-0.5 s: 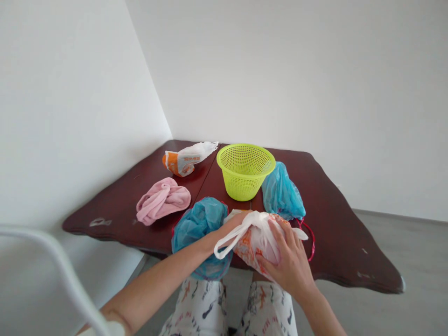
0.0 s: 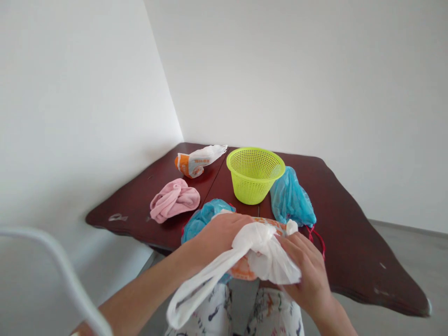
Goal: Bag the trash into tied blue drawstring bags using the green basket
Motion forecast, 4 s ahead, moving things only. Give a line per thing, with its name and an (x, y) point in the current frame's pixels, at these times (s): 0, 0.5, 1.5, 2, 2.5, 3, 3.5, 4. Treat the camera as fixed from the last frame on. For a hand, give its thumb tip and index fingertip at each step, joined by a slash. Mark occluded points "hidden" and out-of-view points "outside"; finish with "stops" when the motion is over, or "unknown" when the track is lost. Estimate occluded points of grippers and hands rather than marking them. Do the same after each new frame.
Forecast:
knotted white plastic bag with pink contents: (255, 250) (191, 191) (210, 159) (206, 161) stops
blue drawstring bag: (206, 224) (206, 224) (217, 229) (225, 240) (243, 247) (244, 251) (243, 282) (237, 322)
left hand: (259, 258)/(256, 241) (179, 166)/(173, 160) (213, 170)/(207, 157) (209, 235)/(204, 227) (217, 233)/(216, 232) (216, 222)/(211, 226) (199, 206)/(199, 203) (217, 237)/(218, 234)
right hand: (275, 261)/(270, 239) (214, 222)/(215, 193) (228, 242)/(224, 220) (246, 224)/(245, 227) (260, 219)/(261, 222) (277, 224)/(280, 239) (306, 218)/(297, 236) (294, 223)/(291, 221)

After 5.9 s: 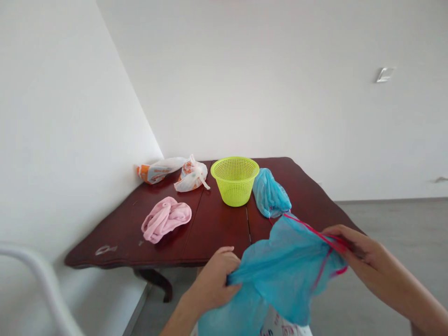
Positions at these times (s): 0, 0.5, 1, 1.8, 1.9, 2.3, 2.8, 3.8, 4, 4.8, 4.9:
blue drawstring bag: (280, 275) (279, 293) (245, 292) (281, 182) (278, 179) (281, 183) (278, 190) (284, 193) (295, 186) (293, 185) (300, 191)
blue drawstring bag: (270, 194) (270, 194) (270, 194) (270, 194) (270, 194) (270, 194) (270, 194) (270, 194) (270, 194) (270, 194) (263, 186)
left hand: (243, 287)/(244, 283) (250, 317)/(249, 303) (203, 326)/(227, 308) (290, 207)/(295, 207) (288, 212)/(292, 214) (288, 181)/(282, 170) (287, 179)/(278, 172) (203, 221)/(207, 225) (204, 223)/(208, 226) (204, 222)/(209, 227) (206, 215)/(208, 214)
right hand: (328, 244)/(322, 237) (255, 321)/(234, 262) unknown

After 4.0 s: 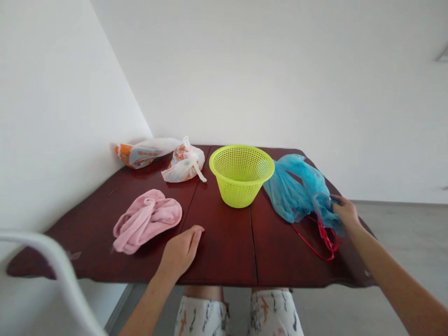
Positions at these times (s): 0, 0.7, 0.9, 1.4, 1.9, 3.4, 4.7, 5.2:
blue drawstring bag: (315, 191) (318, 192) (330, 205) stops
blue drawstring bag: (286, 196) (286, 196) (286, 196) (308, 205) hidden (261, 153) hidden (243, 178)
left hand: (198, 230)/(203, 232) (198, 230)/(203, 233) (201, 223)/(203, 219) (226, 184)/(229, 182) (222, 210)/(235, 191) (221, 114)/(219, 108) unknown
right hand: (331, 199)/(328, 192) (305, 194)/(303, 182) (291, 206)/(291, 189) (296, 192)/(299, 203) (410, 56)/(336, 108) (308, 91)/(316, 105) unknown

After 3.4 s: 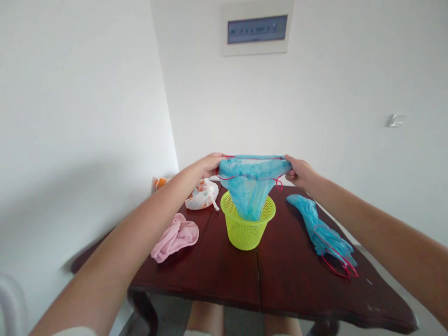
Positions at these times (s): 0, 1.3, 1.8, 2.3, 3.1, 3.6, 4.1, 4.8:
blue drawstring bag: (252, 183) hidden (248, 202) (247, 203) (247, 205) (247, 206) (249, 207) (248, 210)

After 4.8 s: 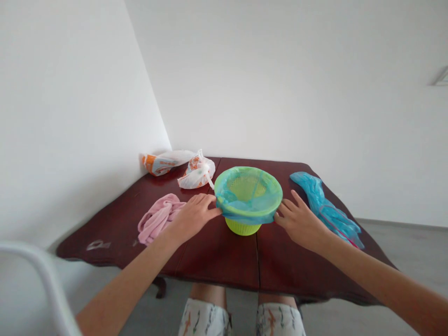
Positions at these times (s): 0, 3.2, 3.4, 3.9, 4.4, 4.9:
knotted white plastic bag with pink contents: (197, 173) (203, 170) (200, 165) (238, 129) (265, 186) (256, 203)
blue drawstring bag: (249, 195) (255, 215) stops
green plastic basket: (246, 204) (253, 217) stops
left hand: (216, 212)/(219, 212) (210, 171)/(207, 168) (208, 164)/(205, 161) (223, 136)/(224, 131) (246, 198)/(246, 187) (247, 208)/(242, 207)

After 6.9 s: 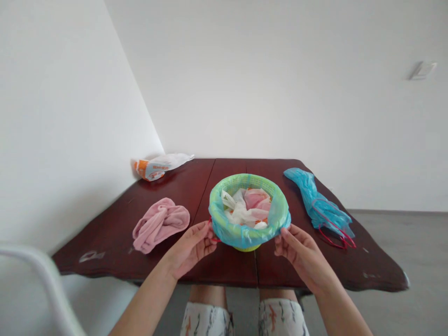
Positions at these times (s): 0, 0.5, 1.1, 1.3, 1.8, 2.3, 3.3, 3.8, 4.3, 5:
blue drawstring bag: (249, 219) (249, 214) (252, 216) (252, 215) (254, 218) (253, 214) (252, 211) (250, 208) (247, 206) (252, 199)
left hand: (209, 225)/(209, 229) (213, 207)/(213, 193) (225, 212)/(211, 183) (227, 207)/(216, 178) (224, 227)/(222, 215) (222, 215)/(228, 216) (212, 199)/(212, 193) (207, 187)/(218, 187) (235, 175)/(231, 172) (228, 164)/(225, 163)
right hand: (282, 230)/(279, 236) (282, 217)/(290, 231) (285, 220)/(291, 235) (284, 218)/(291, 235) (295, 232)/(298, 222) (289, 223)/(283, 223) (295, 202)/(294, 209) (286, 198)/(288, 203) (278, 191)/(283, 195) (289, 178)/(292, 181)

